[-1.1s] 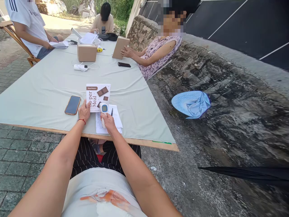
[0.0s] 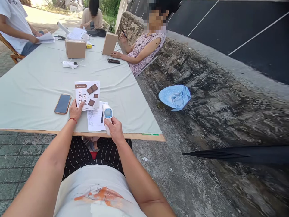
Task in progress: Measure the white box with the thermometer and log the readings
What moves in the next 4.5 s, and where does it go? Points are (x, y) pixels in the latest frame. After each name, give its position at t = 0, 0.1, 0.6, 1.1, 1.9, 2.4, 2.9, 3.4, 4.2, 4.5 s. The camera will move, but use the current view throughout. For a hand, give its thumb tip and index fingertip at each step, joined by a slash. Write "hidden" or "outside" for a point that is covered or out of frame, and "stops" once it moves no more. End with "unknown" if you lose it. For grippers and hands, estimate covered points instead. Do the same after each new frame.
white Super Meal box: (88, 95) (87, 95) (90, 94) (85, 86) stops
white and blue infrared thermometer: (108, 116) (110, 116) (118, 113) (122, 115) stops
black pen: (102, 117) (102, 117) (102, 117) (102, 117) (108, 117) (107, 115) (105, 117) stops
left hand: (83, 102)/(80, 99) (83, 102)/(80, 99) (84, 103)/(81, 96) (80, 96)/(75, 90) (94, 122)/(91, 114) (94, 123)/(92, 115) (92, 121)/(92, 118) stops
right hand: (104, 119)/(103, 119) (106, 119)/(105, 119) (115, 116)/(118, 114) (107, 113)/(109, 109) (104, 111)/(103, 111) (98, 114)/(98, 115) (98, 117)/(98, 118) stops

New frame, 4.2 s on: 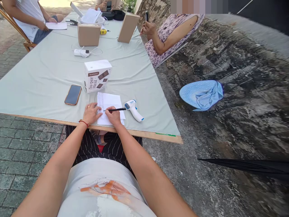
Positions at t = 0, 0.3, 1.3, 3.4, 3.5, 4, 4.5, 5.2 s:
white Super Meal box: (98, 77) (98, 77) (98, 77) hidden hidden (98, 73) (100, 87) (100, 87)
white and blue infrared thermometer: (134, 110) (134, 110) (134, 110) (134, 110) (134, 110) (134, 110) (129, 105) (106, 102)
black pen: (116, 110) (116, 110) (116, 110) (121, 106) (120, 105) (112, 105) stops
right hand: (107, 110)/(106, 111) (107, 110)/(106, 111) (107, 110)/(107, 111) (109, 104)/(107, 103) (110, 104)/(107, 102) (116, 103)/(111, 98) (125, 107)/(127, 109) (102, 104)/(103, 109)

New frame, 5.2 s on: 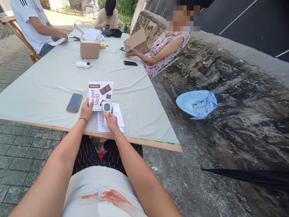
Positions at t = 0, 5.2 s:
white Super Meal box: (101, 96) (100, 88)
white and blue infrared thermometer: (107, 110) (133, 118)
black pen: (112, 110) (121, 117)
left hand: (92, 101)/(90, 96) (147, 194)/(140, 189)
right hand: (103, 111)/(104, 116) (110, 116)/(109, 116)

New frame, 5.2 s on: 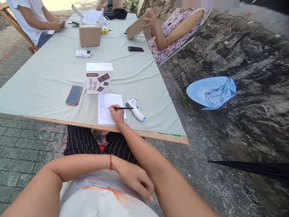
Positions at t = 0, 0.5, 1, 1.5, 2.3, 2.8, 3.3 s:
left hand: (145, 184)/(138, 179) (111, 124)/(108, 116) stops

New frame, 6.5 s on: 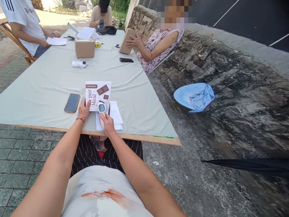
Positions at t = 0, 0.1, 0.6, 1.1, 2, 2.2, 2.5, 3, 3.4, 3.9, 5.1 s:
white Super Meal box: (98, 96) (97, 97) (97, 96) (97, 93) (97, 88) stops
white and blue infrared thermometer: hidden (101, 111) (117, 119) (127, 113) (131, 117) stops
black pen: (109, 109) (109, 109) (109, 109) (109, 109) (111, 113) (113, 114) (116, 119) stops

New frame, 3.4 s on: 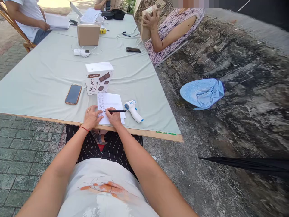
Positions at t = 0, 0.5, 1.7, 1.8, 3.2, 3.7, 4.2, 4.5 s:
white Super Meal box: (99, 78) (99, 78) (99, 78) (99, 78) hidden (97, 87) stops
white and blue infrared thermometer: (133, 111) (133, 111) (133, 111) (133, 111) (133, 108) (119, 96) (106, 88) (106, 89)
right hand: (107, 111)/(105, 112) (107, 111)/(106, 111) (108, 111)/(106, 112) (108, 111)/(107, 111) (128, 109)/(133, 103) (117, 99)/(113, 101) (105, 89)/(102, 95) (104, 90)/(101, 94)

